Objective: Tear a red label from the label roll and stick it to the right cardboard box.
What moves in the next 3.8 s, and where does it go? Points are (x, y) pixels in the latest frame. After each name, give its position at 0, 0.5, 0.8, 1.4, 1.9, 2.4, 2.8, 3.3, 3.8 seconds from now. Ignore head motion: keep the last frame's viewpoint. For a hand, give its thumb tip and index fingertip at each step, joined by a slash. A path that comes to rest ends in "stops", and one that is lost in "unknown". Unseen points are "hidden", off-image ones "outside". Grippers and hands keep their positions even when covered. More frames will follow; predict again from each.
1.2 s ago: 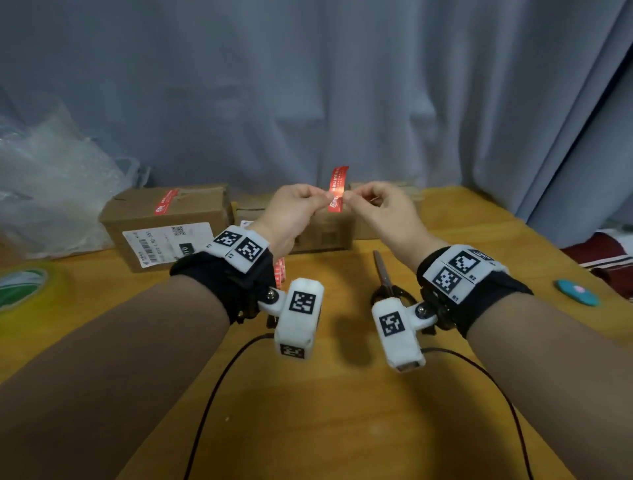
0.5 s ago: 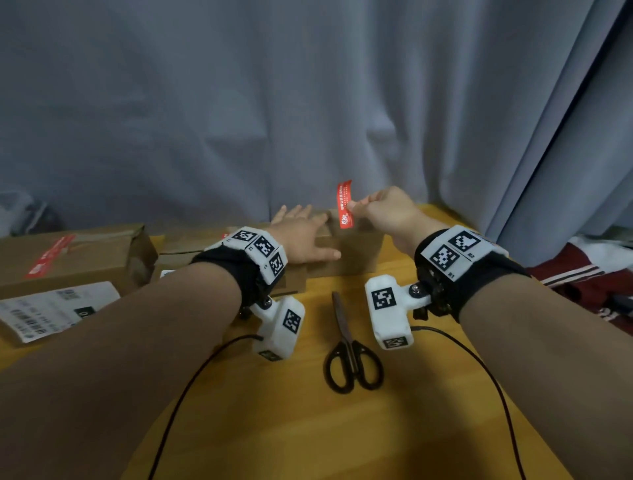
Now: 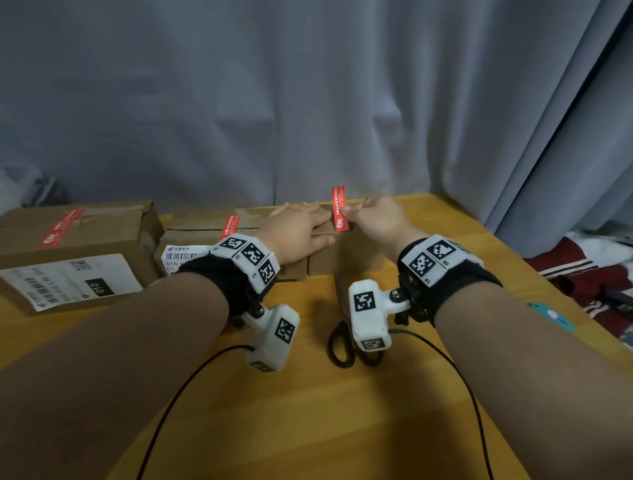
left hand: (334, 235)/(335, 205) (334, 235)/(335, 205) (341, 236)/(333, 205) (338, 239)/(342, 221) (338, 240)/(342, 221) (332, 235)/(338, 220) (331, 234)/(322, 212) (329, 234)/(321, 220) (329, 233)/(322, 221)
right hand: (335, 204)/(347, 223) (341, 208)/(348, 221) (342, 210)/(351, 224) (338, 213)/(348, 225) (338, 215)/(347, 214) (335, 195)/(345, 194) (337, 217)/(329, 204) (337, 244)/(333, 212) (326, 256)/(327, 198)

